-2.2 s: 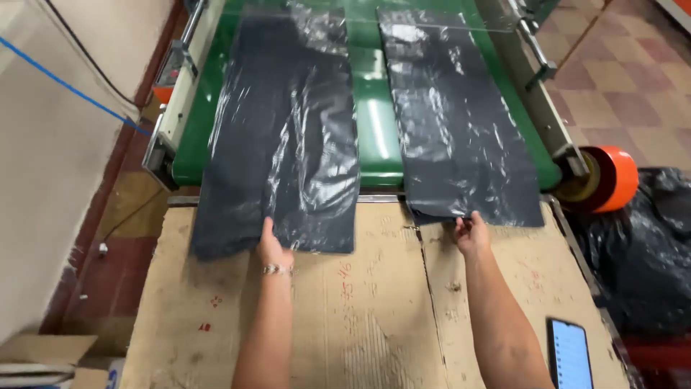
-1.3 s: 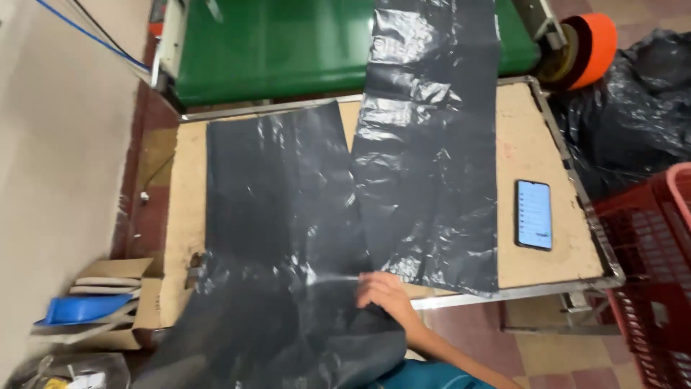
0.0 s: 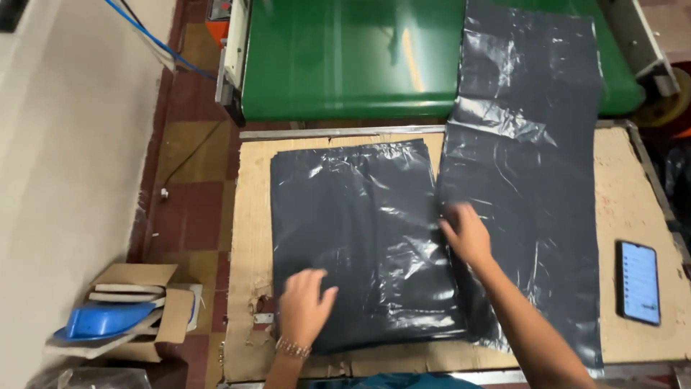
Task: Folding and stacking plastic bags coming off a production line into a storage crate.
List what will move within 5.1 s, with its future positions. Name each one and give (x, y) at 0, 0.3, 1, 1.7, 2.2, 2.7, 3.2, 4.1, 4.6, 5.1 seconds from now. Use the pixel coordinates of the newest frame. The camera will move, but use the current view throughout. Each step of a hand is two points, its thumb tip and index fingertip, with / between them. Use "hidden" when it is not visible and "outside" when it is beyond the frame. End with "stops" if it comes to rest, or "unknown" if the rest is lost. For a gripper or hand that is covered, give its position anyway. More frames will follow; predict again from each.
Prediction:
black plastic bag: (365, 246) (361, 252) (357, 297) (363, 289) (356, 294) (389, 303) (328, 298) (335, 292) stops
black plastic bag: (524, 178) (524, 178) (524, 178) (524, 178) (524, 178) (524, 178) (510, 208) (516, 185) (516, 183) (534, 191)
left hand: (333, 290)/(324, 275) (368, 238)/(365, 228) (263, 251)/(274, 247) (328, 305)/(297, 276) (313, 363)/(301, 356) (338, 267)/(346, 287) (311, 281)/(301, 268) (481, 323)/(495, 314) (487, 337)/(491, 317) (452, 324)/(462, 318)
right hand: (442, 223)/(448, 210) (403, 171)/(406, 149) (444, 334)/(433, 321) (410, 276)/(429, 246) (399, 338)/(414, 299) (422, 357)/(410, 353) (570, 347)/(594, 345) (656, 281)/(656, 280) (575, 340)/(595, 339) (659, 350)/(655, 329)

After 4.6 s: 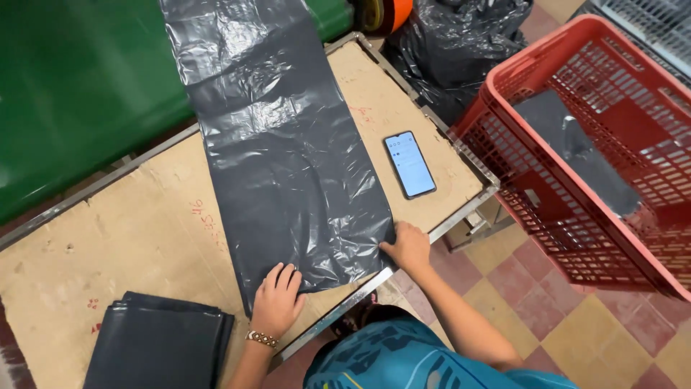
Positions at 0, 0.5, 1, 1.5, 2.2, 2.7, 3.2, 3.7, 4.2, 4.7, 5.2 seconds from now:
black plastic bag: (281, 140) (285, 148) (299, 230) (295, 217) (292, 218) (308, 257) (303, 250) (352, 230) (361, 230) (359, 278) (168, 344)
left hand: (303, 293)/(298, 274) (264, 304)/(269, 293) (196, 377)/(207, 365) (215, 210)/(205, 210) (197, 198)/(241, 194) (221, 246)/(222, 246) (291, 328)/(286, 325) (304, 212)/(319, 238) (319, 213)/(302, 220) (300, 298)/(297, 278) (97, 340)/(79, 329)
right hand: (380, 245)/(395, 234) (390, 229)/(380, 214) (473, 242)/(443, 243) (316, 125)/(317, 122) (305, 135)/(307, 124) (392, 252)/(383, 249) (320, 305)/(303, 283) (383, 260)/(375, 263) (393, 263)/(388, 262) (385, 254)/(380, 231) (192, 363)/(199, 335)

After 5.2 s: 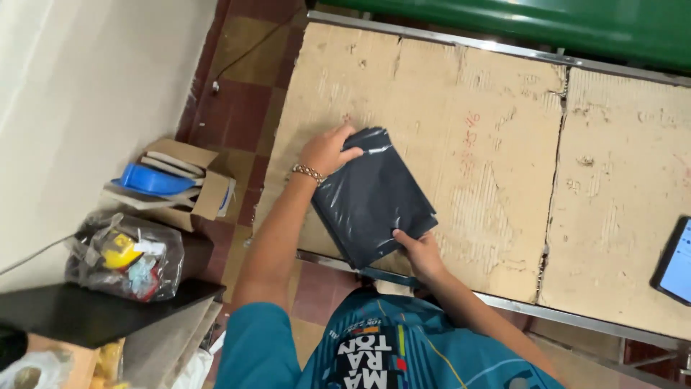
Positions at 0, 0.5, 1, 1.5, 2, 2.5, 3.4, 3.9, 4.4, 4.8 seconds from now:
black plastic bag: (373, 198) (364, 204) (603, 270) outside outside outside stops
left hand: (361, 153)/(353, 134) (360, 164)/(344, 153) (562, 230)/(567, 203) (647, 260)/(634, 253) (599, 249)/(592, 244) (681, 272)/(669, 263) (602, 230)/(611, 208) (508, 213)/(500, 197) (494, 205)/(492, 192) (497, 205)/(494, 193)
right hand: (391, 230)/(400, 214) (398, 222)/(419, 212) (620, 280)/(610, 252) outside outside outside outside outside/(685, 278) (687, 308)/(684, 290) (675, 300)/(671, 281)

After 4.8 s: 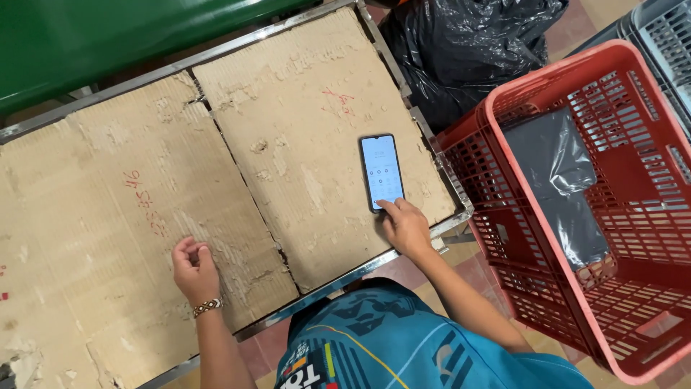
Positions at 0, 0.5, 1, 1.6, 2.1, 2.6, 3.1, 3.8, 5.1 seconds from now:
black plastic bag: hidden hidden hidden outside outside outside (56, 240) (89, 230) (65, 240)
left hand: (203, 249)/(193, 241) (203, 249)/(193, 241) (196, 237)/(186, 230) (11, 146)/(67, 145) outside/(19, 269) outside outside (6, 289)/(1, 292) (46, 354)/(48, 365)
right hand: (388, 218)/(379, 204) (386, 219)/(377, 205) (401, 218)/(394, 204) (306, 200)/(305, 187) (139, 203)/(127, 155) outside (147, 222)/(177, 209) (199, 235)/(214, 229) (196, 253)/(203, 248)

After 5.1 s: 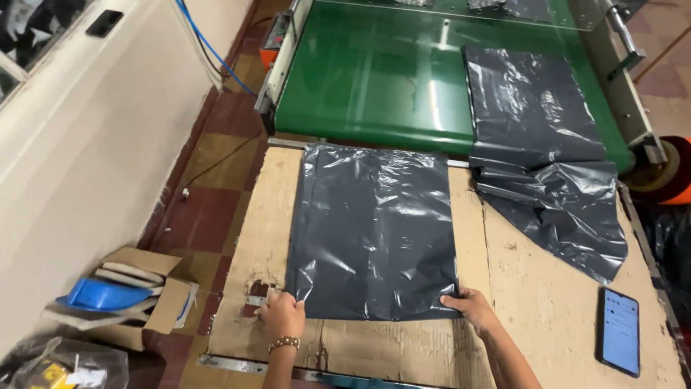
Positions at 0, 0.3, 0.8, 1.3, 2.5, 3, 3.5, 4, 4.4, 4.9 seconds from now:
black plastic bag: (375, 234) (375, 234) (385, 240) (384, 242) (369, 281) (365, 282) (381, 308) (324, 295) (309, 275) (309, 275)
left hand: (300, 302)/(295, 311) (292, 304)/(288, 312) (309, 283)/(311, 272) (378, 217)/(380, 208) (351, 282)/(335, 249) (325, 339)/(325, 296) (353, 281)/(361, 310) (299, 275)/(290, 261) (465, 214)/(453, 198) (493, 180)/(481, 177)
right hand: (441, 299)/(444, 298) (445, 306)/(445, 306) (455, 283)/(472, 270) (437, 180)/(440, 173) (412, 270)/(434, 242) (416, 316)/(436, 287) (396, 356)/(390, 361) (527, 349)/(518, 345) (637, 314)/(642, 302) (646, 317)/(648, 301)

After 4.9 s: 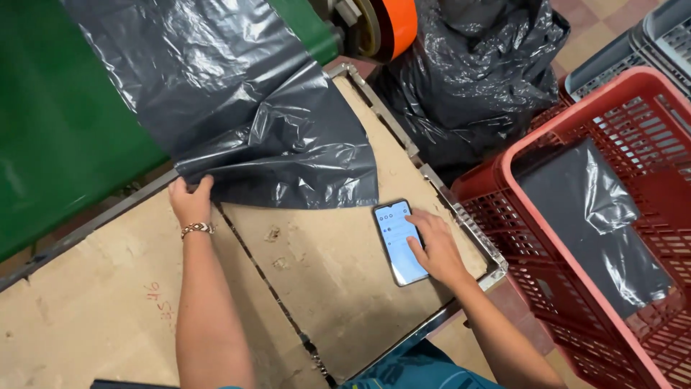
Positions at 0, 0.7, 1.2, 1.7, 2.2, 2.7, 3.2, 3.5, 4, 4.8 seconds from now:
black plastic bag: (238, 97) (219, 148) (212, 166) (193, 274) outside (240, 274) (234, 259) (243, 260) (261, 320) (288, 329)
left hand: (212, 178)/(197, 184) (185, 288)/(177, 289) (196, 316)/(193, 318) outside outside (132, 294)/(134, 278) (159, 284)/(137, 270) (196, 268)/(216, 259) (127, 317)/(170, 297) (299, 381)/(293, 375)
right hand: (408, 237)/(404, 218) (359, 214)/(369, 182) (335, 274)/(343, 243) (364, 322)/(372, 322) (419, 302)/(398, 285) (261, 188)/(271, 185) (245, 185)/(270, 158) (240, 183)/(251, 168) (334, 302)/(332, 296) outside/(289, 378)

